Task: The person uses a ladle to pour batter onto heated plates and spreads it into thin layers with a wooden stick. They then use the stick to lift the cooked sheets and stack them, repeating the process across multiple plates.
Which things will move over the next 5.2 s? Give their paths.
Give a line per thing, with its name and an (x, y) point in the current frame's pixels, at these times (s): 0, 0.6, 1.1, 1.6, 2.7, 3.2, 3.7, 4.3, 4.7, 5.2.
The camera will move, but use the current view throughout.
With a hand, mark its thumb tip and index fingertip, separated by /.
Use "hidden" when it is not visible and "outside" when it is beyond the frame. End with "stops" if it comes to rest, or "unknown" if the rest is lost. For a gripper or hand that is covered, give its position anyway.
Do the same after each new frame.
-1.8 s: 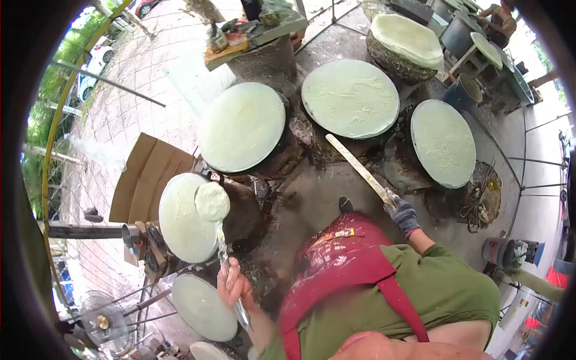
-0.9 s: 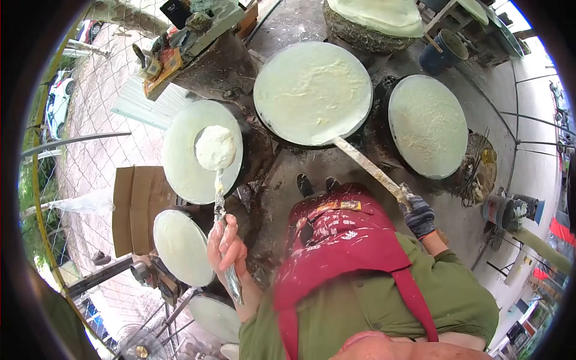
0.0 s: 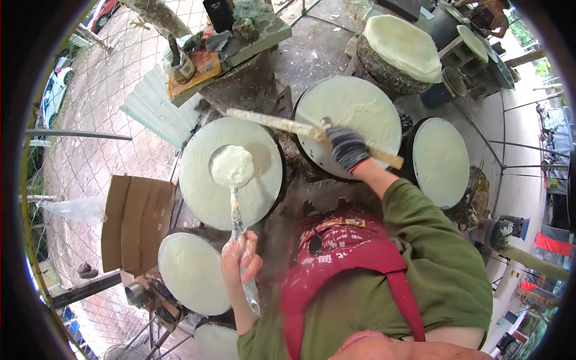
metal ladle: (234, 198) (311, 138) (388, 96) (386, 109) (275, 119) (279, 155) (294, 169) (291, 139) (310, 151) (319, 177)
long flat wooden stick: (311, 132) (466, 31) (442, 68) (428, 94) (390, 135) (364, 130) (378, 114) (368, 137) (370, 134) (358, 185)
thin round pale sheet: (351, 121) (404, 21) (399, 49) stops
left hand: (237, 239)/(253, 237) (308, 184)/(325, 180) (394, 132)/(405, 133) (390, 128)/(386, 134) (298, 161)/(297, 163) (298, 191)/(298, 193) (319, 201)/(319, 204) (308, 167)/(304, 170) (315, 184)/(310, 187) (327, 219)/(322, 216)
right hand: (336, 135)/(332, 124) (446, 11)/(447, 9) (433, 67)/(435, 71) (434, 117)/(433, 109) (385, 155)/(384, 153) (382, 144)/(381, 146) (391, 127)/(388, 126) (393, 139)/(387, 133) (391, 138)/(390, 139) (363, 181)/(353, 183)

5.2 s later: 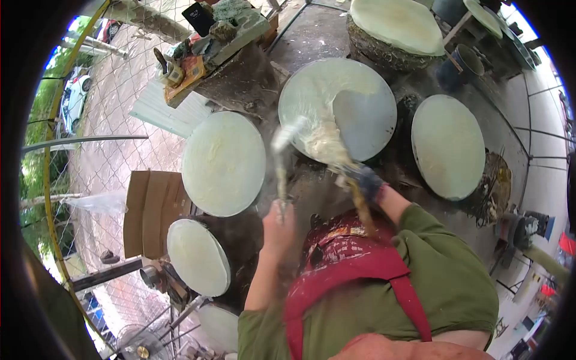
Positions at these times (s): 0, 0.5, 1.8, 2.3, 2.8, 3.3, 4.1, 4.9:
metal ladle: (280, 164) (232, 222) (289, 212) (313, 192) (320, 132) (329, 134) (302, 186) outside
long flat wooden stick: (340, 171) (360, 162) (376, 76) (390, 140) (387, 133) (371, 145) (359, 163) (254, 274)
left hand: (289, 207)/(286, 203) (252, 249)/(252, 248) (319, 242)/(321, 243) (335, 225)/(337, 227) (332, 153)/(334, 159) (337, 145)/(340, 148) (304, 217)/(319, 216) outside
right hand: (344, 167)/(335, 169) (351, 169)/(351, 174) (377, 80)/(384, 77) (399, 156)/(397, 163) (397, 147)/(394, 146) (381, 159)/(378, 166) (384, 180)/(383, 177) (276, 274)/(267, 263)

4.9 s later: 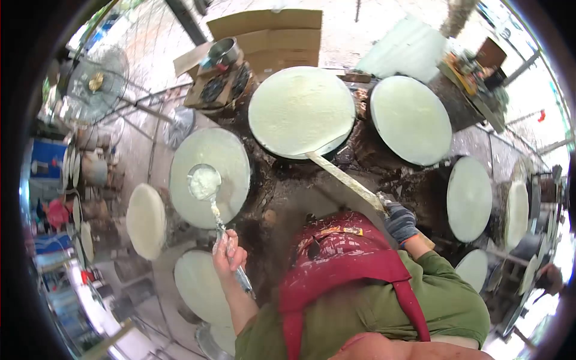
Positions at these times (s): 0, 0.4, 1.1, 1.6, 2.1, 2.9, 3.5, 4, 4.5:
metal ladle: (215, 210) (233, 253) (239, 318) outside outside (217, 358) outside (246, 339) outside
long flat wooden stick: (358, 189) (297, 175) (231, 56) (135, 246) (96, 211) (109, 208) (145, 357) (243, 337) (304, 353)
thin round pale sheet: (301, 112) (300, 112) (266, 62) (192, 195) (131, 234) (146, 224) stops
left hand: (221, 237)/(232, 232) (245, 279)/(252, 270) (258, 337)/(259, 326) outside outside (224, 357)/(224, 351) outside (253, 346)/(255, 348) outside
right hand: (381, 213)/(383, 199) (324, 160)/(313, 148) (265, 34)/(254, 31) (132, 230)/(127, 228) (104, 222)/(106, 214) (135, 220)/(135, 211) (158, 352)/(155, 347) (265, 346)/(261, 338) (330, 355)/(327, 352)

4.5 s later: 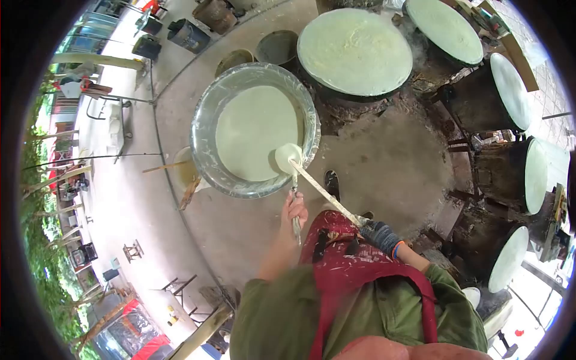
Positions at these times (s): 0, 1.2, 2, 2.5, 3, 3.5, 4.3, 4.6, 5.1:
metal ladle: (294, 180) (477, 123) (570, 172) (533, 90) (515, 44) (495, 42) (507, 54) (506, 54) (500, 57)
long flat wooden stick: (336, 202) (489, 187) (542, 212) (530, 121) (533, 115) (528, 98) (525, 99) (526, 96) (520, 97)
left hand: (289, 194)/(298, 197) (465, 126)/(467, 142) (567, 165)/(568, 175) (531, 98)/(527, 95) (514, 55)/(511, 55) (496, 55)/(492, 56) (512, 71)/(510, 75) (512, 72)/(511, 76) (507, 76)/(506, 79)
right hand: (360, 234)/(361, 228) (473, 230)/(478, 223) (535, 217)/(535, 219) (528, 130)/(527, 132) (531, 119)/(529, 123) (529, 109)/(525, 111) (530, 114)/(528, 115) stops

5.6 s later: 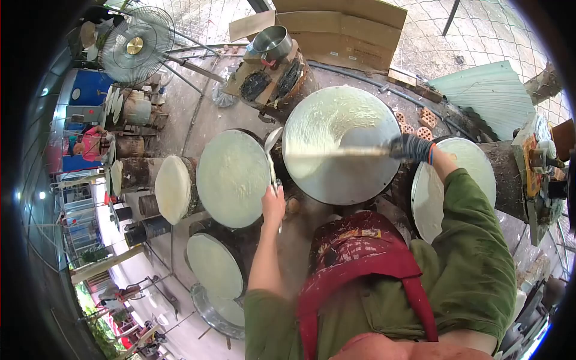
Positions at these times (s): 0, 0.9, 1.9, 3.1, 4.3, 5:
metal ladle: (271, 164) (239, 200) (259, 248) (287, 239) (327, 191) (339, 212)
long flat wooden stick: (356, 151) (298, 188) (366, 202) (378, 187) (355, 207) (355, 246)
left hand: (280, 186)/(276, 192) (251, 238)/(252, 236) (276, 272)/(281, 272) (300, 262)/(305, 264) (331, 196)/(337, 204) (313, 219)/(321, 228)
right hand: (389, 155)/(387, 152) (300, 203)/(301, 197) (377, 221)/(382, 220) (388, 211)/(383, 211) (354, 225)/(351, 223) (360, 258)/(366, 249)

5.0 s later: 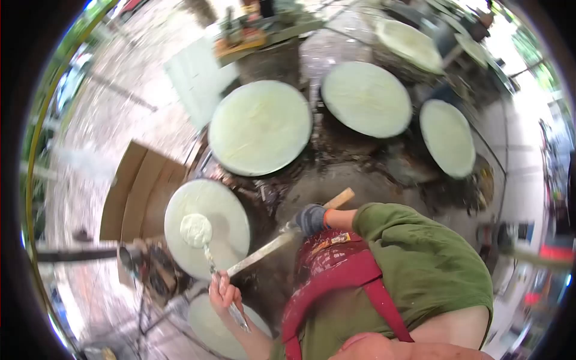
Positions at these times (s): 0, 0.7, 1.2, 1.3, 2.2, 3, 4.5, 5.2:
metal ladle: (208, 256) (406, 160) (466, 125) (464, 119) (404, 64) (467, 88) (447, 116) (449, 149)
long flat wooden stick: (284, 238) (478, 196) (478, 141) (474, 137) (420, 23) (461, 87) (471, 145) (468, 129)
thin round pale sheet: (447, 138) (447, 138) (446, 140) (442, 140) (429, 28) (418, 46) stops
left hand: (211, 277)/(220, 273) (393, 183)/(404, 190) (466, 140)/(475, 146) (465, 132)/(473, 138) (408, 75)/(413, 86) (473, 103)/(472, 110) (454, 143)/(454, 147) (459, 170)/(459, 173)
right hand: (296, 233)/(291, 226) (468, 212)/(469, 209) (474, 152)/(480, 149) (471, 151)/(475, 146) (428, 26)/(424, 23) (465, 106)/(466, 101) (475, 156)/(472, 156) (475, 141)/(471, 140)

